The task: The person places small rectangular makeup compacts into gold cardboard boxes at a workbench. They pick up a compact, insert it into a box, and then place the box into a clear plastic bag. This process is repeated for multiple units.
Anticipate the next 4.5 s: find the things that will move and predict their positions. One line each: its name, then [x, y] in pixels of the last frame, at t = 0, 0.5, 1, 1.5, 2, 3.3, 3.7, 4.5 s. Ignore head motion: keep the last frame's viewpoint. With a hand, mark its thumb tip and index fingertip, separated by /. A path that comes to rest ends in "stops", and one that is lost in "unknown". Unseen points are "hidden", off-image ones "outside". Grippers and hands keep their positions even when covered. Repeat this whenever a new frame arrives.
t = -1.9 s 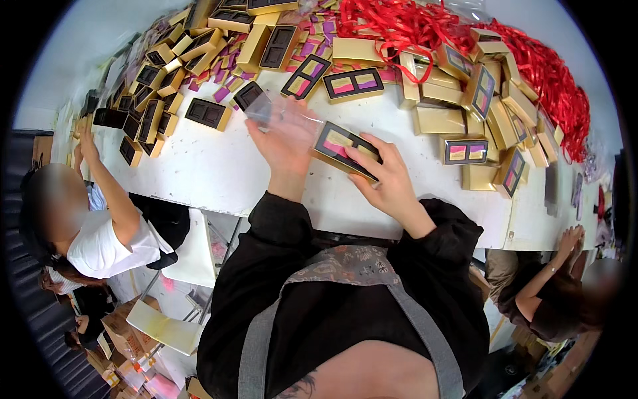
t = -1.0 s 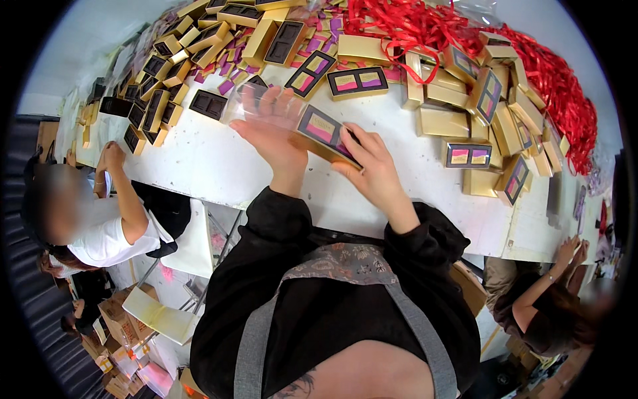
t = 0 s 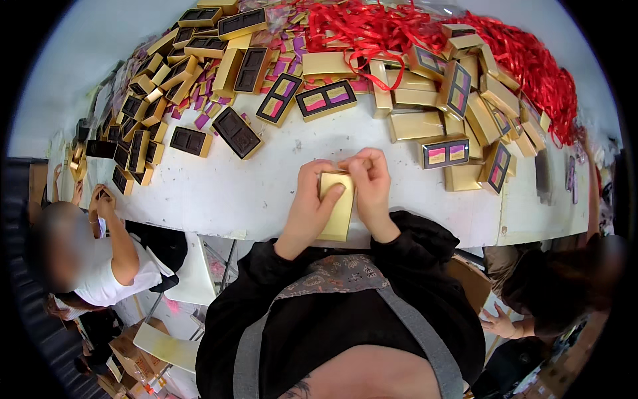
gold box with compacts: [335, 206] [334, 205] [346, 199] [474, 107] [501, 219] stops
clear plastic sleeve: [335, 203] [334, 202] [346, 199] [474, 107] [501, 219] stops
gold box with compacts: [326, 100] [326, 100] [326, 100] [326, 100] [326, 143] [310, 153] [283, 153] [325, 193]
clear plastic sleeve: hidden hidden hidden hidden hidden [246, 130] [256, 136] [326, 190]
left hand: [341, 188]/[330, 168] [336, 198]/[320, 167] [344, 185]/[338, 154] [316, 163]/[300, 135] [304, 147]/[295, 124] [208, 141]/[234, 112] [214, 131]/[244, 104] [329, 170]/[319, 152]
right hand: [349, 163]/[354, 158] [337, 169]/[332, 163] [354, 179]/[346, 157] [457, 117]/[460, 93] [305, 89]/[311, 72] [315, 175]/[319, 142] [299, 198]/[317, 137] [330, 154]/[333, 147]

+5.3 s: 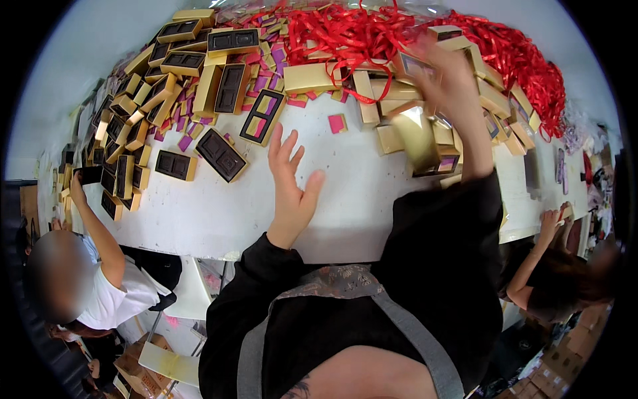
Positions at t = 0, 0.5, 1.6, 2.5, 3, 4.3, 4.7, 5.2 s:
gold box with compacts: [417, 140] [434, 125] stops
clear plastic sleeve: [417, 140] [434, 125] stops
gold box with compacts: [263, 117] [263, 117] [308, 188] [310, 201] [323, 184] [313, 220] [319, 220] [351, 225]
clear plastic sleeve: hidden hidden [241, 131] [253, 153] [241, 134] [311, 214] [318, 216] [350, 225]
left hand: [321, 169]/[296, 135] [308, 160]/[306, 140] [203, 138]/[222, 128] [215, 141]/[234, 127] [192, 157]/[220, 126] [322, 212]/[313, 188] [334, 216]/[330, 185] [375, 212]/[379, 181]
right hand: [418, 67]/[413, 49] [458, 10]/[465, 4] [310, 219]/[304, 169] [314, 230]/[307, 195] [319, 210]/[328, 180] [328, 187]/[323, 182] [346, 205]/[338, 198] [381, 202]/[379, 194]

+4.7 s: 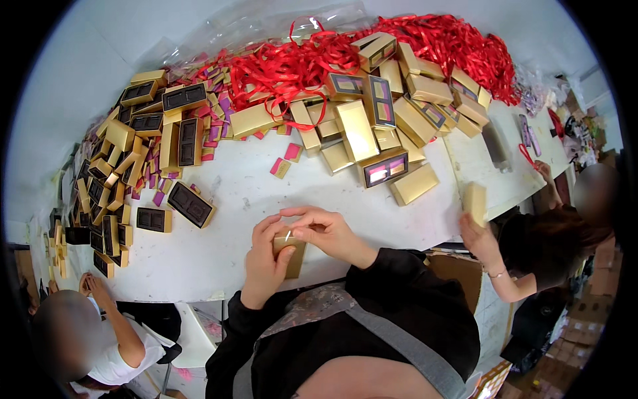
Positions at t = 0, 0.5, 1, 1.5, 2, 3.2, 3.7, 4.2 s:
gold box with compacts: [289, 253] [320, 250] [400, 93] [400, 93] [400, 93] hidden hidden hidden
clear plastic sleeve: [289, 250] [320, 249] [400, 93] [400, 93] [400, 93] hidden hidden hidden
gold box with black tray: [190, 204] [190, 204] [190, 204] [190, 204] [190, 204] [190, 204] [190, 204] [258, 233]
left hand: [290, 246]/[277, 219] [324, 230]/[316, 202] [315, 215]/[295, 185] [324, 222]/[318, 195] [320, 221]/[317, 200] [324, 206]/[319, 191] [254, 192]/[243, 176] [273, 250]/[235, 214]
right hand: [296, 232]/[288, 229] [325, 219]/[319, 213] [426, 39]/[420, 31] [408, 52]/[414, 40] [413, 48]/[414, 41] [431, 31]/[429, 18] [338, 26]/[314, 13] [222, 147]/[218, 141]

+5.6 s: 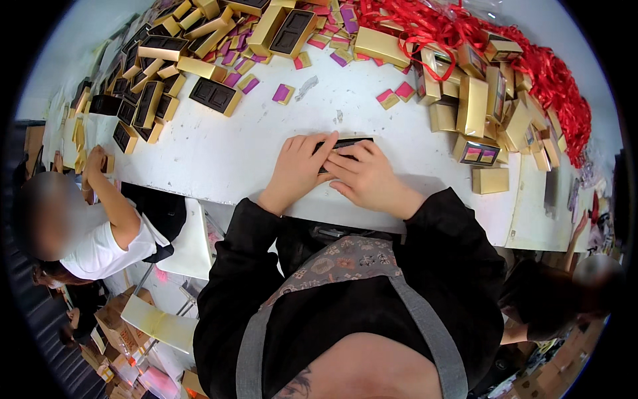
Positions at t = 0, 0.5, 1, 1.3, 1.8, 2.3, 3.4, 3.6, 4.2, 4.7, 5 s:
gold box with black tray: [339, 155] [321, 148] [314, 149] [281, 143] [283, 87] [283, 87] [283, 87] [283, 87] [224, 128] [214, 105] [205, 107]
gold box with black tray: [215, 96] [215, 96] [215, 96] [201, 107] [356, 182] [342, 140] [336, 138] [333, 139] [240, 88] [231, 76] [231, 76]
purple and gold compact: hidden [309, 152] [309, 149] [267, 144] hidden hidden hidden hidden [209, 127] [206, 113] [205, 112]
pink and gold compact: [387, 99] [378, 115] [331, 143] hidden hidden hidden hidden hidden hidden [221, 98] [215, 102]
purple and gold compact: [283, 94] [283, 94] [283, 94] [283, 94] [313, 102] [333, 140] [322, 140] [320, 141] [227, 89] [216, 80] [216, 80]
pink and gold compact: [405, 92] [405, 92] [405, 92] [405, 92] [405, 92] [405, 92] [349, 135] [346, 140] [249, 85] [241, 72] [241, 72]
left hand: [332, 171]/[334, 132] [315, 174]/[317, 137] [294, 148]/[300, 114] [211, 115]/[219, 88] [366, 200]/[383, 162] [336, 163]/[321, 112] [334, 161]/[328, 120] [325, 146]/[322, 110] [238, 144]/[233, 116] [267, 120]/[255, 94] [278, 121]/[278, 96]
right hand: [337, 175]/[337, 157] [373, 124]/[373, 110] [339, 166]/[321, 153] [290, 136]/[278, 125] [323, 107]/[314, 96] [342, 135]/[338, 124] [358, 139]/[349, 128] [355, 155]/[346, 138] [256, 106]/[249, 84] [317, 73]/[312, 52] [290, 50]/[297, 21]

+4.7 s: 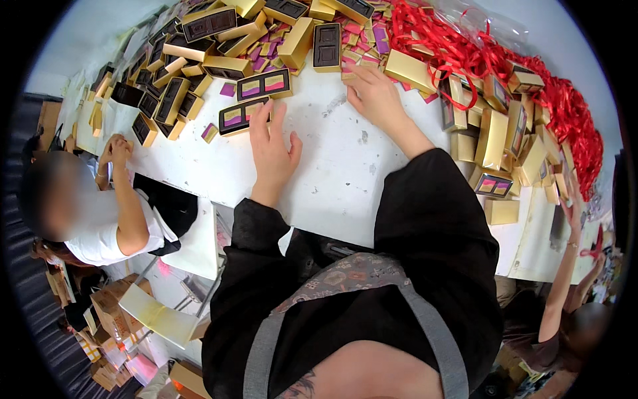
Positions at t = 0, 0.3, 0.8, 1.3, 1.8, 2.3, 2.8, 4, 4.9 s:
gold box with black tray: [327, 47] [332, 40] [372, 130] [355, 167] [353, 164] [341, 161] [338, 165] [260, 120] [260, 120]
gold box with black tray: [296, 42] [296, 42] [296, 42] [296, 42] [296, 42] [296, 42] [296, 42] [312, 177] [334, 160]
purple and gold compact: hidden hidden [387, 93] [385, 93] [336, 166] [329, 166] [248, 128] stops
pink and gold compact: hidden hidden hidden hidden [384, 79] [374, 108] [357, 144] [268, 110] [268, 110]
purple and gold compact: hidden hidden hidden [329, 131] [329, 131] [329, 131] [329, 131] [331, 132] [322, 163]
left hand: [293, 132]/[284, 105] [303, 134]/[306, 110] [234, 168]/[220, 147] [348, 179]/[349, 136] [344, 180]/[335, 135] [333, 178]/[338, 155] [328, 182]/[331, 152] [307, 195]/[297, 152] [327, 180]/[321, 145]
right hand: [345, 90]/[343, 68] [321, 63]/[331, 35] [380, 161]/[367, 131] [384, 102]/[384, 89] [348, 184]/[346, 175] [379, 110]/[380, 103] [370, 157]/[357, 140] [335, 136]/[328, 126] [369, 106]/[359, 98]

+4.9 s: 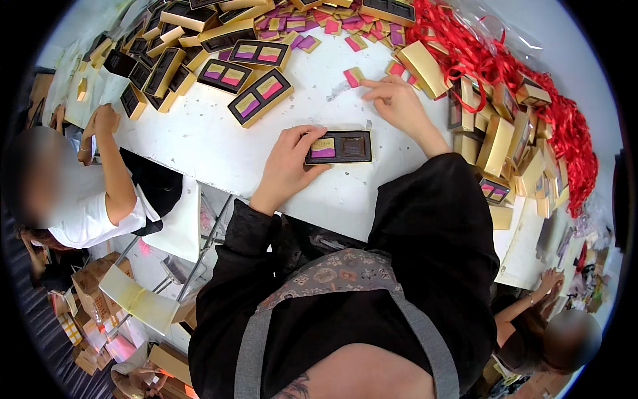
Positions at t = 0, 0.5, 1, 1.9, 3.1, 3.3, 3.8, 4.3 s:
gold box with black tray: [338, 147] [335, 144] [330, 133] [267, 94] stops
gold box with compacts: [424, 69] [424, 69] [424, 69] [312, 116] [288, 112] stops
gold box with black tray: [388, 10] [388, 10] [388, 10] [388, 10] [365, 148] [363, 148] [365, 141] [363, 135]
purple and gold compact: [323, 149] [320, 144] [313, 135] [254, 102] stops
pink and gold compact: [354, 77] [346, 140] [343, 131] [277, 85] stops
left hand: [325, 167]/[324, 130] [323, 162]/[319, 127] [309, 145]/[304, 114] [303, 140]/[312, 107] [351, 166]/[337, 108] [348, 162]/[346, 119] [349, 160]/[357, 130] [348, 154]/[343, 121]
right hand: [376, 95]/[367, 86] [355, 146]/[348, 136] [399, 100]/[408, 79] [379, 60]/[390, 55] [350, 143]/[347, 138] [347, 147]/[350, 138] [424, 77]/[424, 87] [408, 90]/[404, 80]

